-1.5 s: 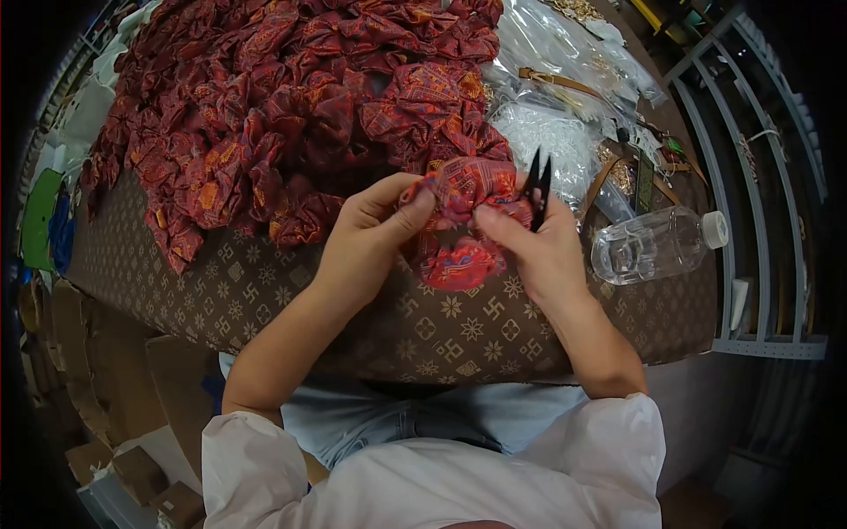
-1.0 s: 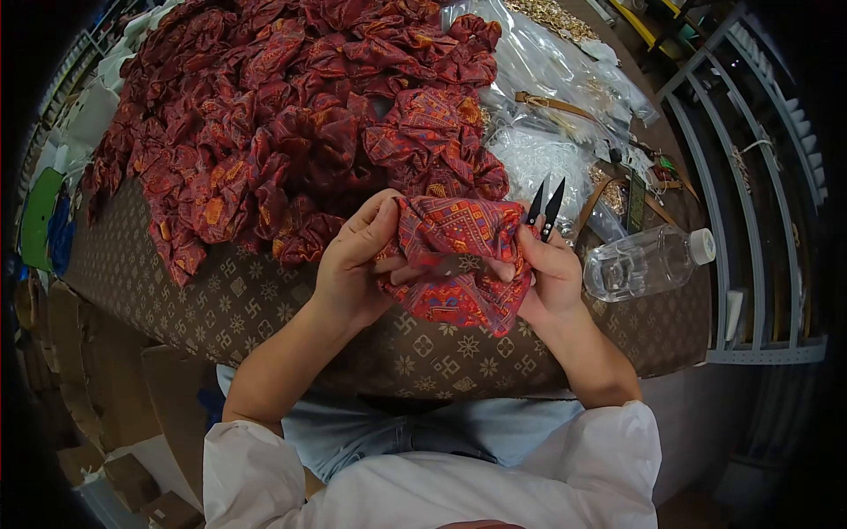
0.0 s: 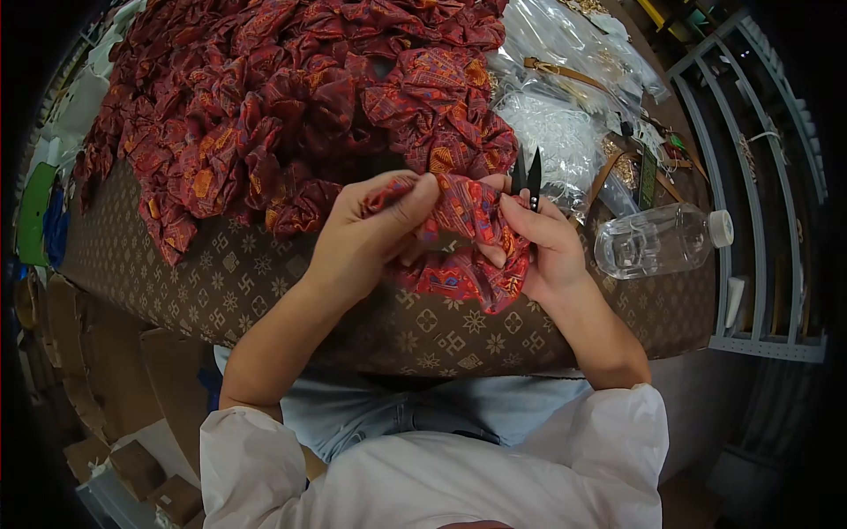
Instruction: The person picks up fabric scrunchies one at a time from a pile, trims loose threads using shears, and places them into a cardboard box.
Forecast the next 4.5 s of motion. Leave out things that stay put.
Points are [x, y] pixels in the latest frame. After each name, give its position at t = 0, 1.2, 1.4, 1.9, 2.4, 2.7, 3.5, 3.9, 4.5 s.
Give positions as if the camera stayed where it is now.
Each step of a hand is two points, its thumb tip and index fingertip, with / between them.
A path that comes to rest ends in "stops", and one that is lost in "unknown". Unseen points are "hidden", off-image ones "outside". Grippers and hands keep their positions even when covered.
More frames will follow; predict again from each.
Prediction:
red patterned fabric scrunchie: [454, 239] [479, 211] [478, 191] [492, 194] [444, 221] [447, 210] [457, 183] [462, 185] [441, 169]
black thread shears: [527, 183] [551, 192] [568, 176] [603, 175] [573, 213] [503, 205] [561, 177] [557, 176] [556, 193]
left hand: [438, 200]/[446, 208] [469, 223]/[472, 178] [467, 233]/[463, 167] [468, 245]/[465, 168] [428, 212]/[450, 167] [449, 211]/[467, 154] [388, 160]/[426, 138] [458, 235]/[454, 169] [444, 225]/[429, 158]
right hand: [512, 200]/[482, 187] [504, 199]/[501, 172] [527, 189]/[517, 165] [564, 197]/[557, 166] [514, 253]/[494, 198] [461, 242]/[472, 180] [507, 211]/[511, 162] [506, 202]/[508, 155] [499, 205]/[507, 195]

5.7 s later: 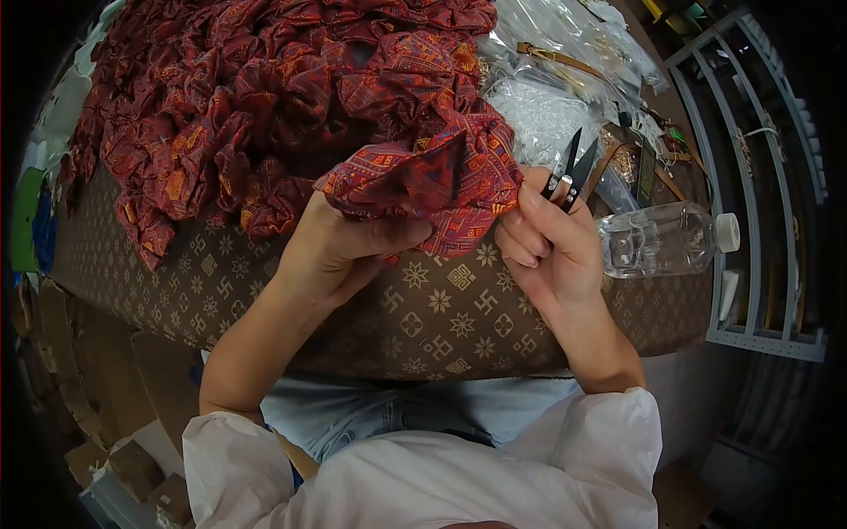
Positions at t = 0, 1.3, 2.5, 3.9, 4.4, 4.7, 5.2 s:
red patterned fabric scrunchie: [430, 183] [417, 182] [409, 192] [405, 151] [399, 159] [399, 163] [439, 194]
black thread shears: [570, 172] [554, 181] [546, 172] [550, 184] [533, 197] [529, 200] [516, 202]
left hand: [430, 234]/[415, 161] [334, 147]/[399, 149] [329, 154]/[393, 176] [361, 171]/[375, 128] [347, 188]/[362, 155] [351, 206]/[359, 164] [418, 180]/[431, 186]
right hand: [535, 193]/[526, 187] [508, 205]/[511, 185] [522, 192]/[509, 181] [496, 202]/[506, 194] [475, 225]/[491, 220] [473, 228]/[487, 224] [450, 223]/[504, 152]

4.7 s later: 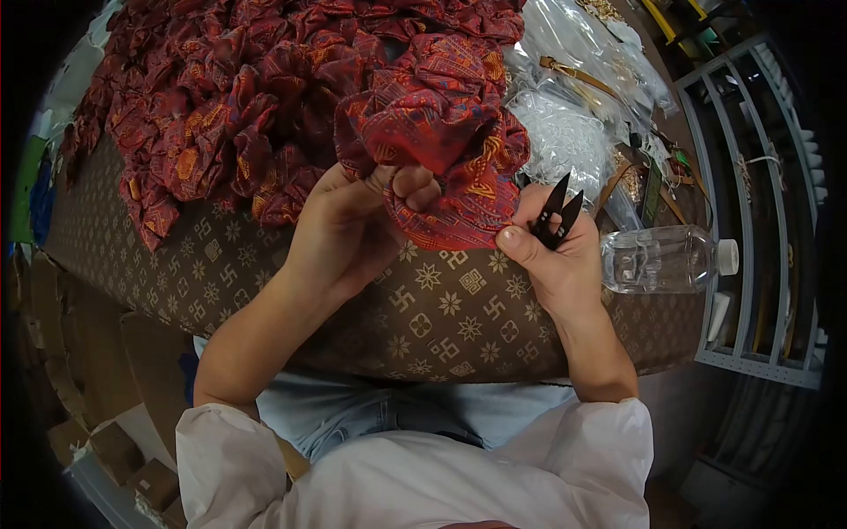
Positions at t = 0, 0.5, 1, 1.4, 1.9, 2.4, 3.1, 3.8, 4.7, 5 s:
red patterned fabric scrunchie: [437, 164] [471, 200] [467, 231] [473, 214] [484, 234] [485, 231] [481, 231] [479, 252] [493, 237] [497, 230]
black thread shears: [556, 213] [542, 213] [558, 197] [589, 188] [584, 181] [596, 182] [557, 187] [534, 207] [570, 183] [588, 203]
left hand: [386, 202]/[399, 160] [452, 183]/[462, 190] [441, 170]/[463, 182] [423, 197]/[441, 137] [444, 219]/[446, 208] [421, 181]/[440, 189] [473, 239]/[484, 181] [470, 224]/[477, 181] [436, 180]/[463, 176] [439, 183]/[459, 170]
right hand: [501, 235]/[513, 232] [478, 228]/[533, 164] [521, 211]/[505, 192] [573, 201]/[541, 169] [549, 191]/[534, 192] [564, 196]/[544, 192] [518, 194]/[513, 189] [488, 232]/[500, 205] [550, 232]/[532, 190] [543, 238]/[541, 198]

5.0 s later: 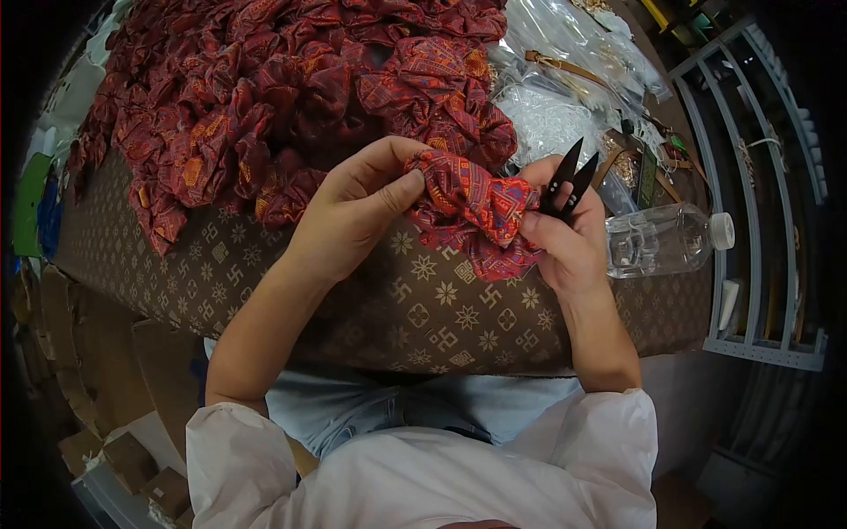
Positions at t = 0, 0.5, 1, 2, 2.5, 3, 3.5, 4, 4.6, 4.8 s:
red patterned fabric scrunchie: [474, 212] [467, 226] [237, 389] [247, 429] hidden hidden hidden hidden hidden hidden
black thread shears: [566, 183] [542, 188] [505, 197] hidden hidden hidden hidden hidden [445, 244] [446, 238]
pile of red scrunchies: [285, 93] [285, 93] [285, 93] [285, 93] [285, 93] [285, 93] [285, 93] [231, 41] [224, 38] [238, 33]
left hand: [419, 173]/[438, 161] [477, 275]/[486, 149] [273, 372]/[218, 359] [278, 417]/[276, 415] [73, 346]/[46, 380] [88, 262]/[51, 278] [102, 251]/[63, 261] [128, 221]/[117, 210] [161, 128]/[121, 138] [117, 127]/[100, 151]
right hand: [525, 220]/[520, 181] [488, 219]/[495, 179] [473, 198]/[462, 189] [443, 218]/[439, 216] [443, 233]/[442, 237] [453, 232]/[455, 220] [451, 230]/[453, 216] [423, 260]/[421, 253] [420, 257]/[416, 257] [421, 250]/[418, 251]

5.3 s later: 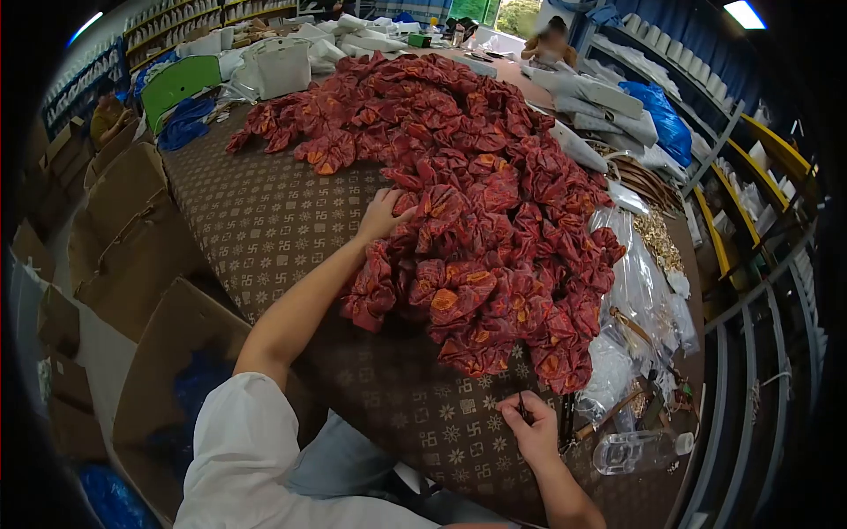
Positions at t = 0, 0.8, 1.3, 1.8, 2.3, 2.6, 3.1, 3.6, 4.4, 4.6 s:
black thread shears: [523, 407] [523, 411] [532, 410] [559, 409] [545, 410] [540, 410] stops
red patterned fabric scrunchie: [474, 350] [474, 350] [474, 350] [516, 372] [501, 414] [497, 412] [484, 419] [478, 419] stops
left hand: [414, 210]/[402, 193] [402, 339]/[379, 257] [452, 312]/[407, 249] [489, 376]/[506, 353] [495, 414]/[498, 410] [491, 398]/[491, 391] [463, 382]/[468, 354] [329, 285]/[290, 250] [309, 279]/[277, 248] [309, 277]/[281, 247]
right hand: [506, 408]/[504, 407] [508, 408]/[502, 408] [517, 405]/[510, 407] [550, 404]/[532, 401] [522, 405]/[531, 389] [517, 411]/[524, 391] [516, 410]/[508, 408] [525, 403]/[510, 408] stops

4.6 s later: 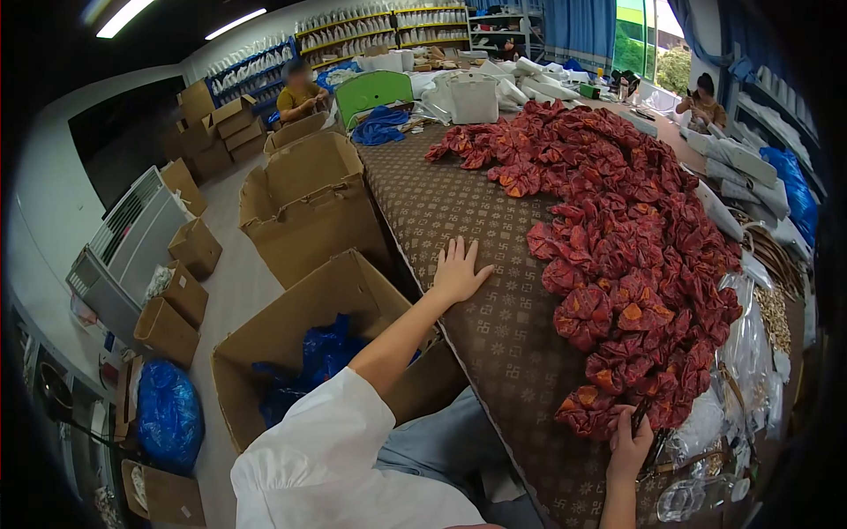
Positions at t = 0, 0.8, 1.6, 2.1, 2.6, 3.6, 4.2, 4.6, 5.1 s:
black thread shears: [638, 417] [633, 421] [637, 415] [638, 417] [637, 406] [658, 418] [643, 423] [661, 417] [669, 418]
red patterned fabric scrunchie: [589, 411] [591, 411] [591, 409] [598, 406] [595, 414] [608, 424] [619, 407] [615, 418] [620, 423]
left hand: [491, 267]/[472, 240] [504, 256]/[496, 232] [608, 374]/[617, 358] [577, 410]/[598, 395] [589, 403]/[600, 402] [586, 430]/[603, 401] [617, 407]/[624, 393] [602, 368]/[611, 388] [599, 372]/[618, 392]
right hand: [628, 408]/[618, 409] [623, 412]/[619, 409] [625, 412]/[613, 411] [627, 411]/[617, 410] [609, 415]/[628, 391] [642, 420]/[640, 416] [617, 422]/[635, 413] [643, 429]/[644, 418] [652, 425]/[650, 420]

